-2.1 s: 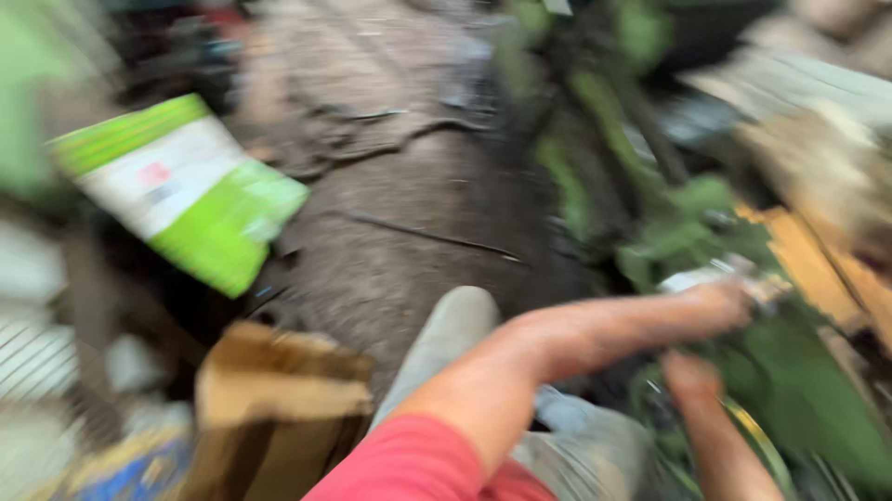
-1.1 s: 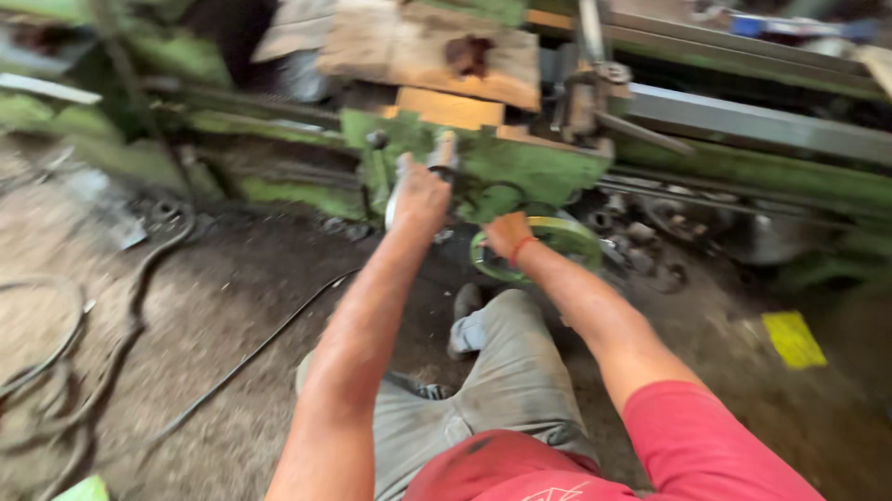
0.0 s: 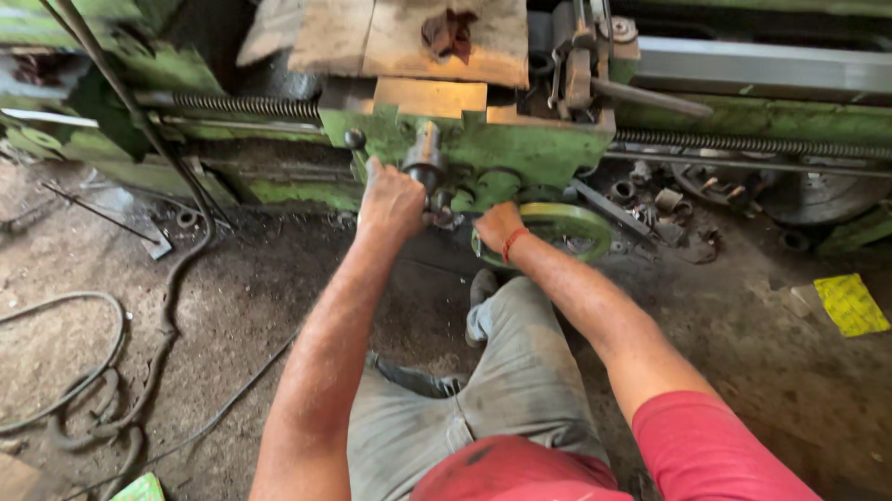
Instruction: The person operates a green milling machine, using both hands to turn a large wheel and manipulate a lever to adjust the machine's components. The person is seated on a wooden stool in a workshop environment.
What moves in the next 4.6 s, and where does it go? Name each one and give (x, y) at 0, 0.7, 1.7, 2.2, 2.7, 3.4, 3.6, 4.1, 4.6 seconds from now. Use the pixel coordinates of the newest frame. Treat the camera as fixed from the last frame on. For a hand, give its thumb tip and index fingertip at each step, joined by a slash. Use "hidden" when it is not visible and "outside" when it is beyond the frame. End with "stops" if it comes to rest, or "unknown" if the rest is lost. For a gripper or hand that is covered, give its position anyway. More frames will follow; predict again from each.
left hand: (430, 220)/(403, 199) (425, 220)/(397, 202) (436, 220)/(400, 211) (443, 216)/(403, 214) (441, 216)/(402, 217) (441, 216)/(400, 215) (441, 216)/(400, 215) (440, 212)/(403, 217) (434, 207)/(414, 211)

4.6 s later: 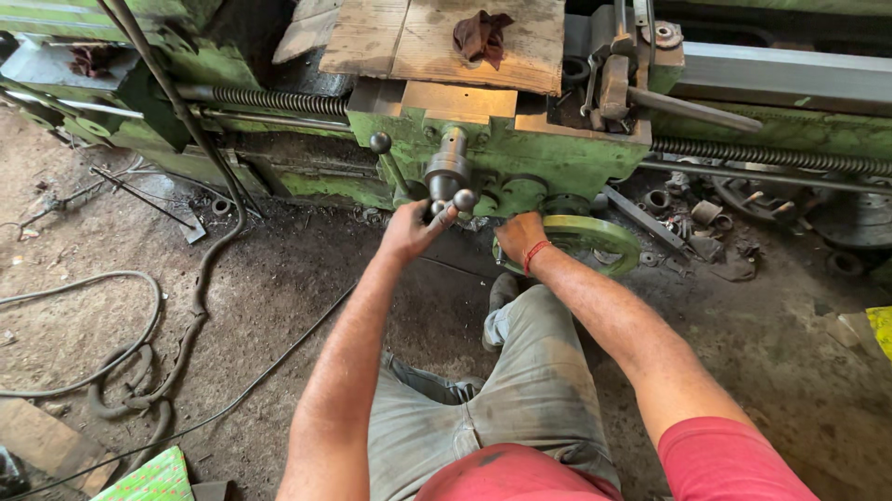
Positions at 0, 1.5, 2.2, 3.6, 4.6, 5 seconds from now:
silver ball crank handle: (439, 207) (438, 220) (440, 220) (449, 213) (465, 212) (452, 205)
left hand: (457, 214)/(437, 215) (475, 192)/(441, 200) (430, 192)/(426, 204) (437, 190)/(413, 179) (511, 224)/(426, 183) (495, 229)/(436, 204)

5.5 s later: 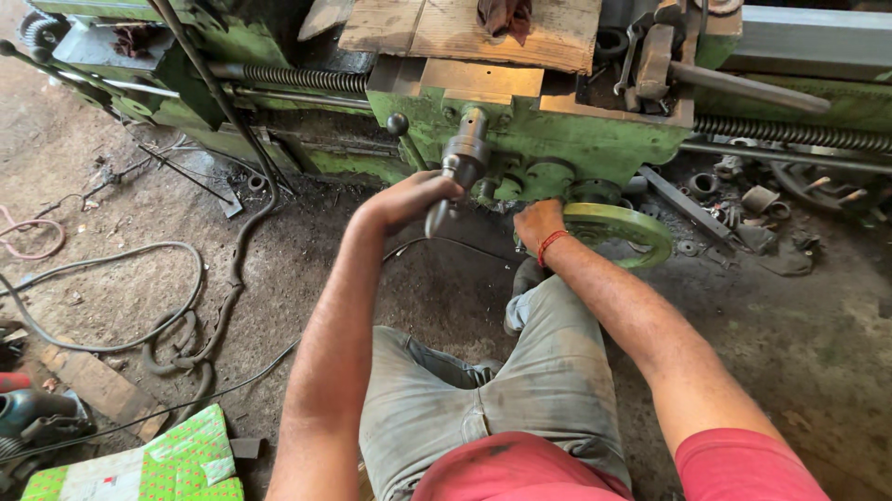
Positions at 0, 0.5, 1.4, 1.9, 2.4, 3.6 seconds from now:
silver ball crank handle: (447, 184) (428, 182) (459, 195) (466, 198) (478, 196) (489, 189)
left hand: (453, 190)/(458, 193) (454, 205)/(446, 183) (469, 202)/(461, 201) (477, 195)/(493, 213) (527, 200)/(536, 215) (511, 189)/(482, 187)

